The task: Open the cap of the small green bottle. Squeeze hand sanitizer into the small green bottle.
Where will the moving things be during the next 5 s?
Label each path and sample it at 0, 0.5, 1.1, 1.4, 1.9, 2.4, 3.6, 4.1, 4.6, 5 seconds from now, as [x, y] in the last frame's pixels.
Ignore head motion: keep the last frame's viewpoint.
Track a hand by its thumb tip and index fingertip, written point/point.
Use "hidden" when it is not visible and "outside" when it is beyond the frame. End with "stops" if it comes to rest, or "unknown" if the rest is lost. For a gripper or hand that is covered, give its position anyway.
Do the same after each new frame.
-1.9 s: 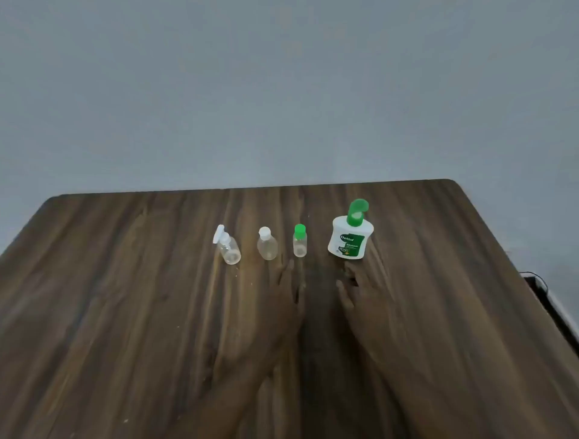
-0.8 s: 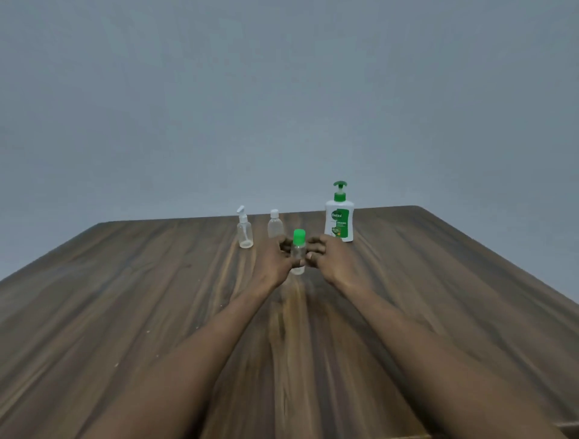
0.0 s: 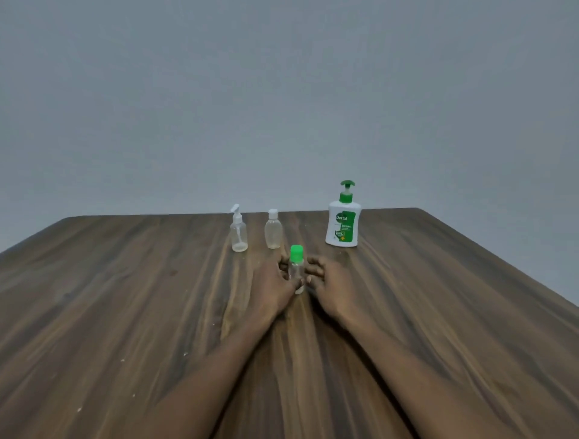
small clear plastic bottle: [297, 275] [298, 275] [297, 277] [296, 280] [298, 287] [295, 286] [295, 286] [296, 285] [300, 283] [305, 211]
small green bottle cap: [297, 253] [297, 254] [296, 255] [294, 256] [298, 263] [295, 259] [312, 253] [307, 270] stops
white and green Dettol pump bottle: [344, 221] [344, 221] [350, 236] [366, 257] [366, 257] [366, 257] [366, 257] [366, 257] [366, 258] [361, 266]
left hand: [302, 274]/[296, 266] [302, 276]/[297, 271] [300, 284]/[299, 271] [300, 285]/[297, 272] [304, 294]/[296, 282] [299, 296]/[292, 281] [302, 298]/[296, 281] [302, 295]/[299, 279] [304, 291]/[300, 278] [335, 218]/[327, 211]
right hand: [313, 281]/[311, 262] [346, 226]/[374, 206] [341, 245]/[349, 230] [352, 265]/[362, 252] [359, 241]/[365, 239] [287, 264]/[287, 262] [313, 256]/[310, 243] [310, 262]/[305, 261] [359, 265]/[375, 230] [343, 269]/[351, 249]

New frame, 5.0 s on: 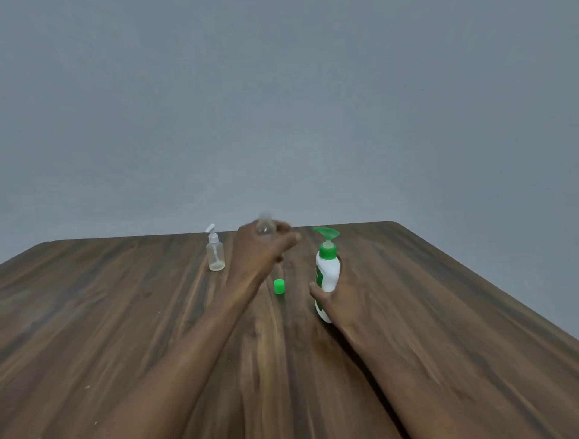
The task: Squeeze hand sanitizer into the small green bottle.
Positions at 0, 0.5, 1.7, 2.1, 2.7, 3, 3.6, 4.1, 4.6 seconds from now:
small clear plastic bottle: [265, 230] [323, 224] [253, 278] [268, 269] [333, 225] [336, 224] [271, 256] [278, 248] [276, 247]
left hand: [299, 235]/[291, 229] [329, 245]/[326, 228] [267, 278]/[262, 264] [279, 277]/[268, 262] [331, 246]/[325, 236] [334, 244]/[325, 227] [277, 269]/[267, 250] [280, 263]/[275, 239] [276, 261]/[264, 241]
right hand: [312, 283]/[321, 264] [313, 285]/[321, 280] [314, 260]/[334, 222] [307, 264]/[335, 224] [307, 271]/[331, 236] [308, 270]/[334, 233] [313, 272]/[329, 227] [309, 269]/[324, 226] [307, 268]/[325, 228]

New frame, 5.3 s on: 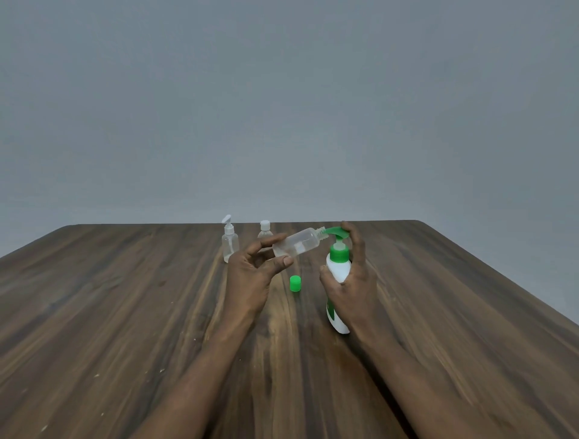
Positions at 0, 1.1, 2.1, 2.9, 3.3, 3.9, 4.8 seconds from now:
small clear plastic bottle: [298, 243] [302, 247] [304, 247] [303, 250] [305, 251] stops
left hand: [290, 259]/[285, 234] [296, 262]/[289, 235] [299, 264]/[292, 237] [296, 269]/[287, 242] [301, 272]/[289, 246] [303, 275]/[291, 251] [303, 276]/[290, 253]
right hand: [326, 266]/[345, 224] [328, 264]/[345, 233] [310, 266]/[346, 224] stops

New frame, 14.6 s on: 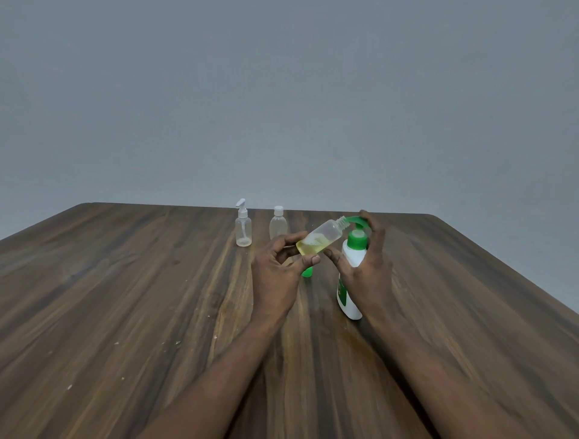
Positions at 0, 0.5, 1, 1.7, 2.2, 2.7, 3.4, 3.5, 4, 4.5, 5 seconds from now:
left hand: [317, 257]/[307, 233] [316, 256]/[305, 233] [315, 256]/[304, 233] [317, 257]/[306, 234] [317, 257]/[307, 234] [317, 259]/[307, 235] [319, 258]/[308, 235] [319, 258]/[309, 235] [319, 257]/[308, 234] [304, 250]/[303, 231] [312, 252]/[306, 230]

